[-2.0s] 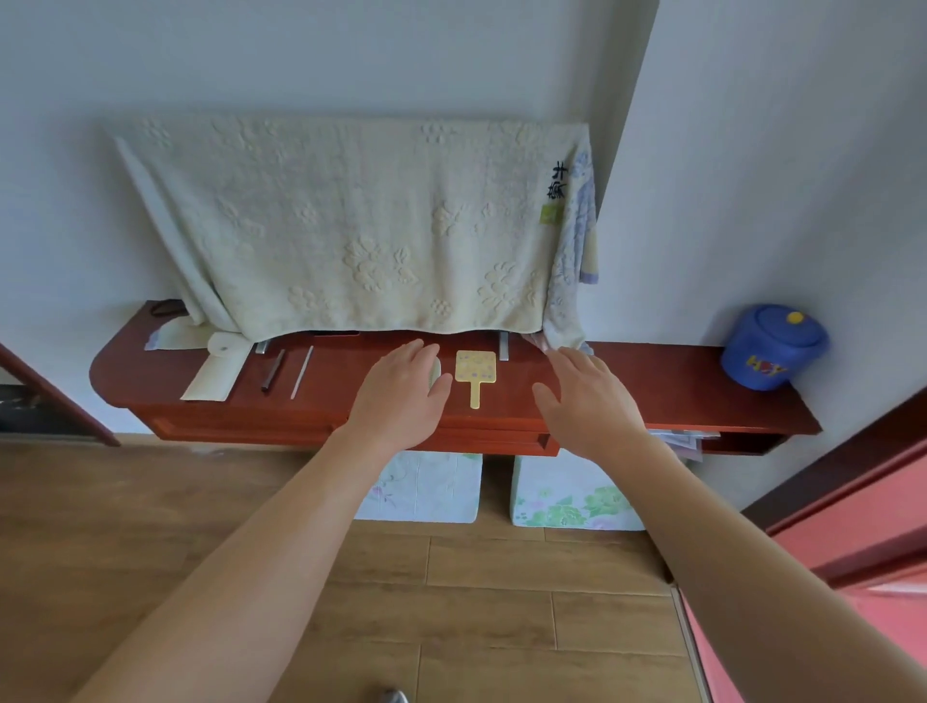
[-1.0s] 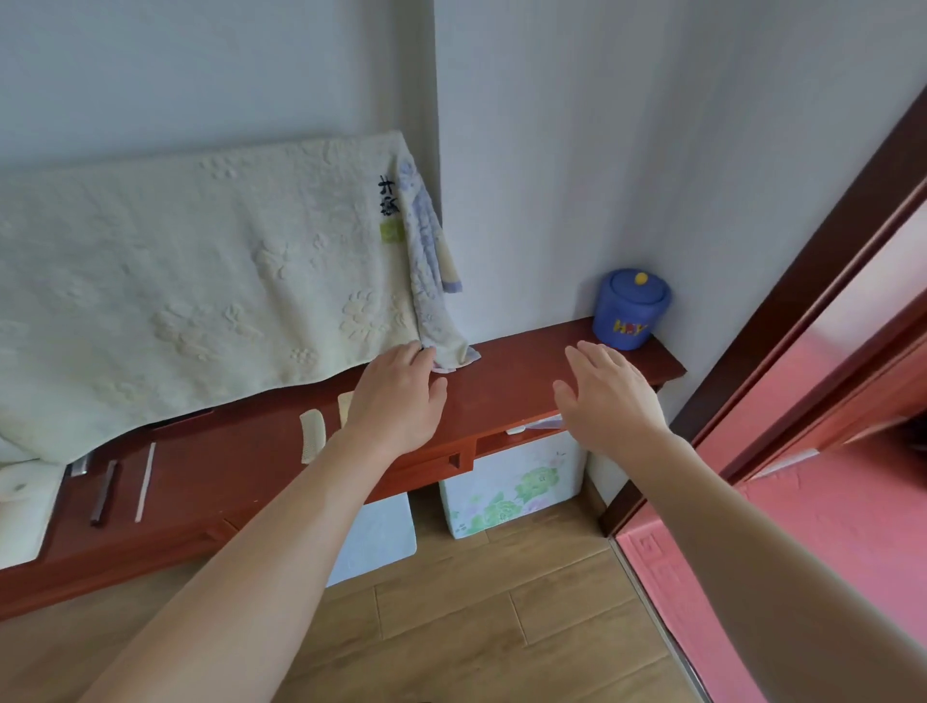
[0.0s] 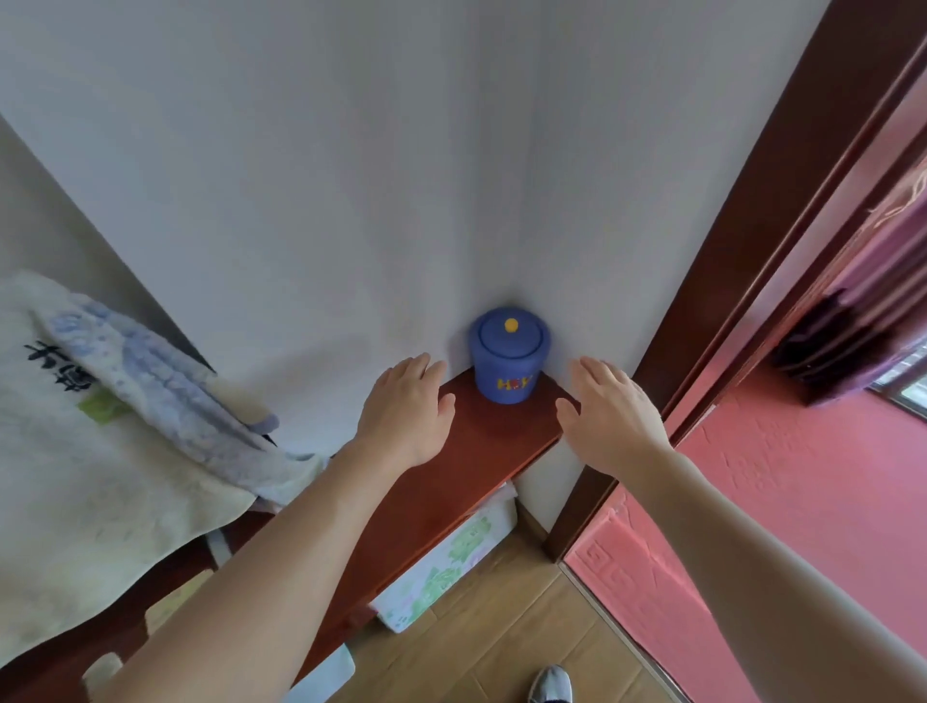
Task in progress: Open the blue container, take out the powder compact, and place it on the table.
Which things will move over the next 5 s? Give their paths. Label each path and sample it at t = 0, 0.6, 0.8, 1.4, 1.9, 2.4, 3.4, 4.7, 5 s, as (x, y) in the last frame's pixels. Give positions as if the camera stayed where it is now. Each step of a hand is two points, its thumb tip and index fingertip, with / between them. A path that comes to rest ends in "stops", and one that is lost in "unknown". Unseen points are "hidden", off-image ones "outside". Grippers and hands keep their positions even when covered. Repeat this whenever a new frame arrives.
blue lid with yellow knob: (510, 332) (510, 332) (510, 332) (516, 328) (457, 366) (458, 408) stops
round white powder compact: hidden hidden hidden hidden (508, 349) (508, 349) (508, 349) (524, 336) (524, 330)
left hand: (448, 392)/(438, 362) (497, 334)/(499, 310) (507, 338)/(513, 323) (505, 325)/(506, 331) (445, 361)/(447, 367) (450, 398)/(452, 403) (472, 351)/(470, 338) (509, 350)/(508, 351) (507, 345)/(507, 351)
right hand: (564, 396)/(572, 364) (536, 360)/(549, 334) (533, 363)/(547, 342) (524, 359)/(543, 339) (525, 357)/(545, 345) (524, 357)/(546, 340) (523, 355)/(543, 343) (524, 354)/(547, 330) (523, 354)/(546, 332)

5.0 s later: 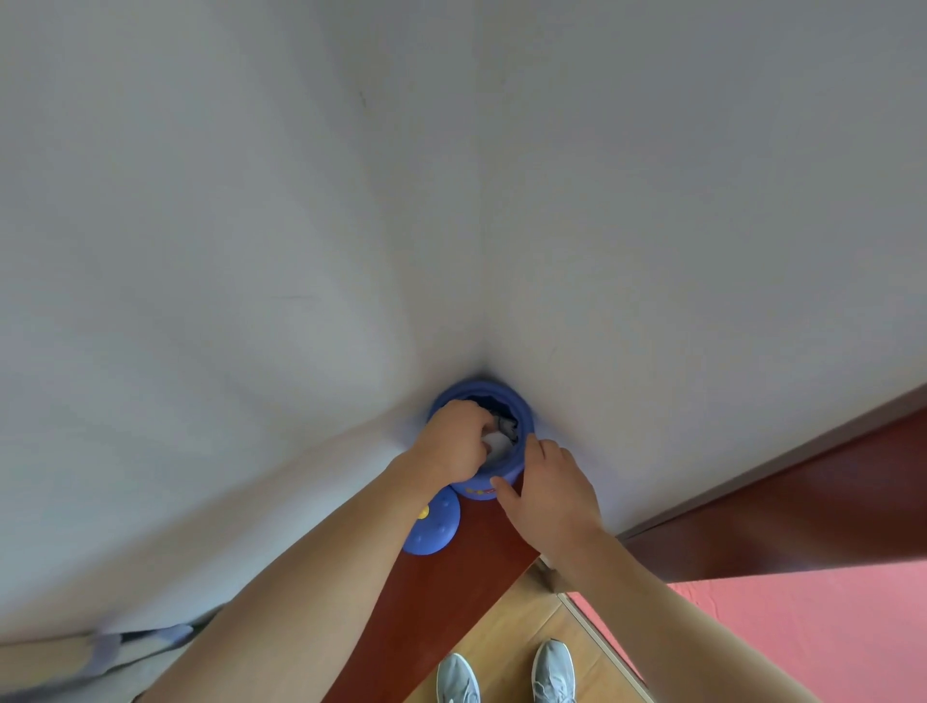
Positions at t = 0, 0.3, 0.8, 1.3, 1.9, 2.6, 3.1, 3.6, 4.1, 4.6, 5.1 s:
blue lid with yellow knob: (426, 517) (426, 517) (426, 517) (426, 517) (426, 517) (426, 517) (424, 515) (402, 507) (450, 448) (486, 426) (485, 429)
round white powder compact: (492, 446) (469, 430) (391, 507) (362, 565) (369, 560) stops
left hand: (475, 440)/(475, 448) (457, 417)/(462, 405) (364, 501)/(370, 485) (340, 559)/(341, 543) (344, 558)/(346, 544) (400, 522)/(392, 497) (414, 510)/(419, 506) (393, 503)/(396, 490) (440, 445)/(447, 434) (478, 421)/(480, 428) (478, 424)/(481, 429)
right hand: (494, 469)/(527, 424) (495, 470)/(526, 434) (496, 474)/(525, 447) (498, 474)/(529, 447) (498, 474)/(529, 441) (498, 473)/(528, 439) (496, 472)/(526, 435) (495, 473)/(525, 442) (497, 472)/(524, 452) (496, 472)/(522, 449) (495, 471)/(521, 444)

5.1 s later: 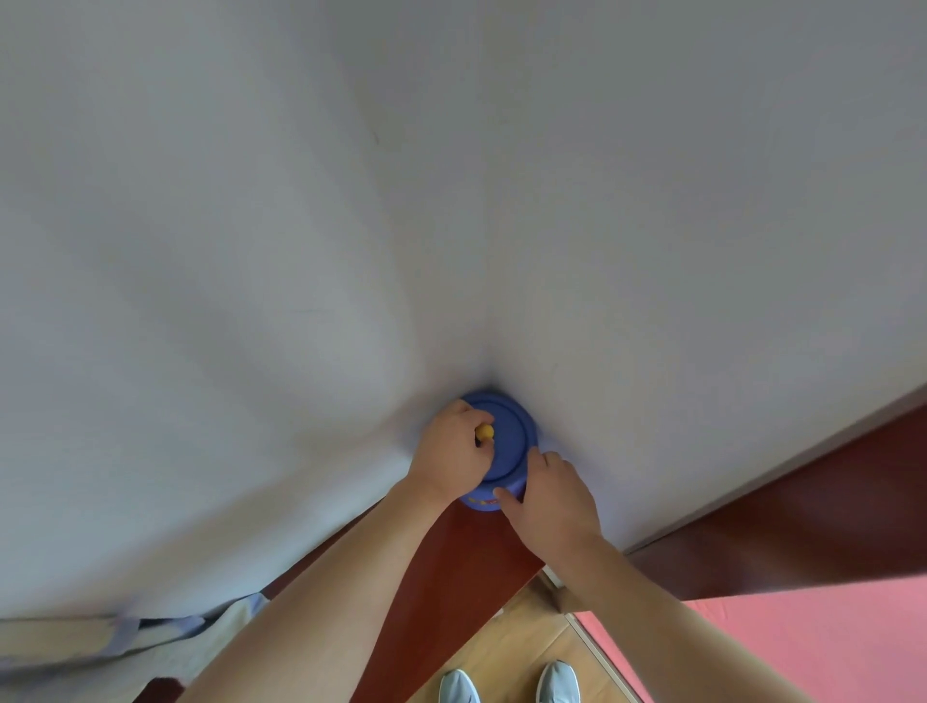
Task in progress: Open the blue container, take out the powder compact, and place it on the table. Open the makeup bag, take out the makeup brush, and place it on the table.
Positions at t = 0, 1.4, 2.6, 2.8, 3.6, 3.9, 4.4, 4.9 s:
left hand: (482, 435)/(485, 440) (422, 480)/(425, 434) (366, 648)/(351, 564) (316, 683)/(308, 591) outside outside outside outside
right hand: (497, 481)/(523, 456) (507, 488)/(520, 436) (586, 653)/(597, 556) outside/(572, 615) outside outside outside outside

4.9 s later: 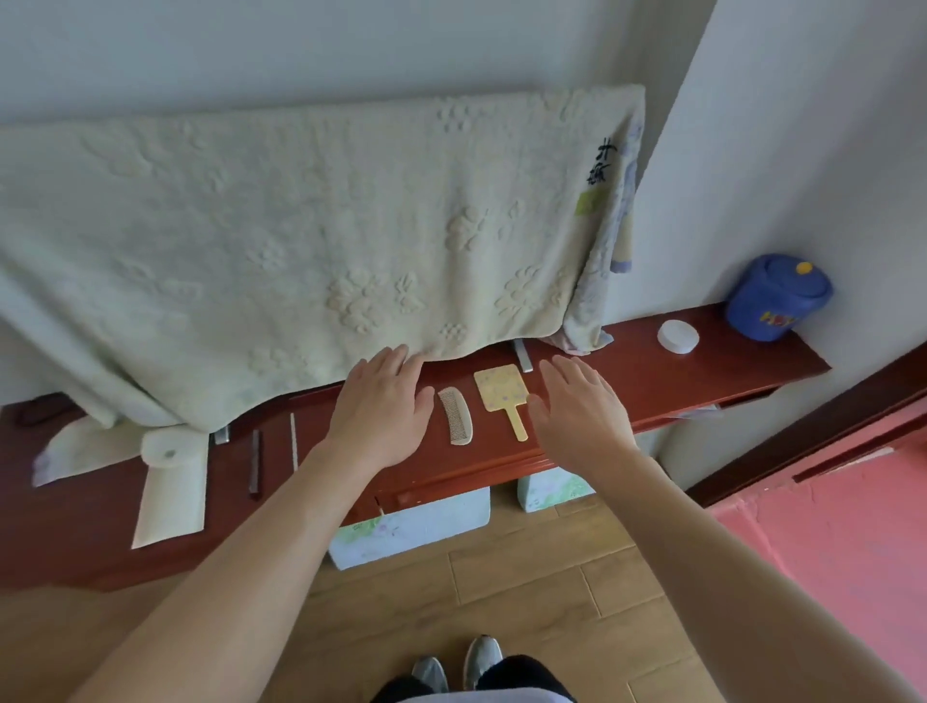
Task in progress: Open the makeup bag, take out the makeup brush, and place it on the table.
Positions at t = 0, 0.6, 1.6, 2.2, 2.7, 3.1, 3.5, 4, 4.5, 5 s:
cream makeup bag with snap flap: (171, 486) (171, 486) (171, 486) (170, 479) (194, 482) (263, 453) (268, 446) (250, 424) (248, 429) (235, 423)
left hand: (427, 385)/(419, 352) (277, 405)/(269, 376) (154, 479)/(140, 465) (159, 480)/(155, 465) (183, 483)/(180, 457) (255, 456)/(243, 428) (260, 446)/(249, 414) (246, 445)/(240, 411) (233, 454)/(231, 418) (222, 447)/(218, 415)
right hand: (535, 390)/(546, 366) (392, 388)/(406, 371) (186, 460)/(184, 430) (210, 460)/(201, 449) (219, 441)/(201, 439) (282, 408)/(266, 409) (283, 392)/(272, 393) (269, 315)/(261, 303) (276, 308)/(273, 304) (272, 345)/(266, 326)

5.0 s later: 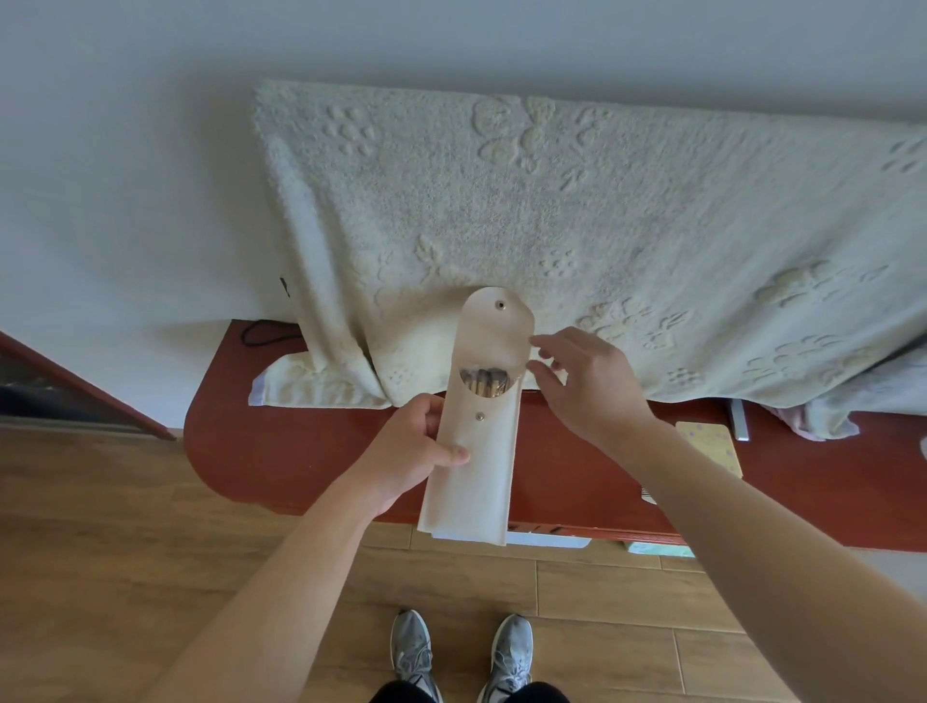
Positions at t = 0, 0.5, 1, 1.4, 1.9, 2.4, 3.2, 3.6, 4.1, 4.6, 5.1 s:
cream makeup bag with snap flap: (477, 435) (477, 438) (467, 451) (440, 447) (449, 433) (459, 431) (457, 433) (459, 438) (463, 438) (466, 447) (459, 446)
makeup brush in clear sleeve: hidden (501, 384) (512, 382) (536, 361) (529, 452) (512, 461) (507, 465) stops
left hand: (466, 460)/(459, 420) (464, 463)/(463, 420) (450, 477)/(455, 436) (427, 469)/(432, 427) (436, 463)/(438, 418) (447, 459)/(446, 423) (446, 461)/(443, 427) (448, 464)/(448, 427) (452, 464)/(450, 424) (455, 471)/(455, 431) (447, 471)/(448, 431)
right hand: (535, 364)/(534, 342) (500, 386)/(505, 382) (539, 334)/(536, 334) (584, 307)/(576, 307) (543, 398)/(537, 399) (518, 411)/(514, 415) (514, 417)/(513, 416) (520, 398)/(518, 382) (521, 377)/(521, 351) (481, 406)/(478, 380) (478, 393)/(476, 394)

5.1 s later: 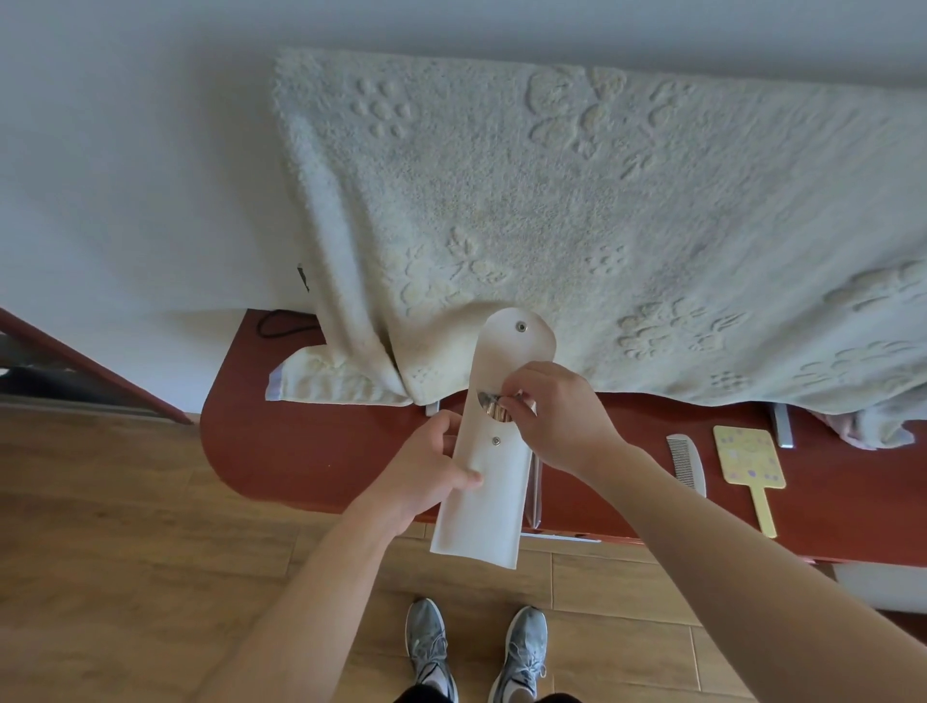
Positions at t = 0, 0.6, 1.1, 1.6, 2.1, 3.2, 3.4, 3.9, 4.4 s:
cream makeup bag with snap flap: (491, 457) (481, 452) (456, 455) (483, 453) (480, 451) (447, 447) (430, 445) (401, 454) (400, 450)
makeup brush in clear sleeve: (507, 404) (515, 380) (549, 367) (558, 434) (558, 430) (564, 458) (565, 466) (561, 473) (561, 476)
left hand: (478, 483)/(479, 439) (467, 479)/(469, 432) (438, 478)/(447, 439) (468, 473)/(473, 429) (476, 456)/(481, 412) (452, 398)/(455, 398) (431, 404)/(432, 408) (403, 424)/(399, 430) (399, 417)/(388, 429)
right hand: (512, 399)/(509, 401) (550, 335)/(535, 325) (609, 312)/(594, 303) (571, 356)/(568, 374) (554, 373)/(534, 378) (575, 390)/(555, 397) (577, 403)/(559, 407) (574, 414)/(557, 414) (571, 419)/(558, 418)

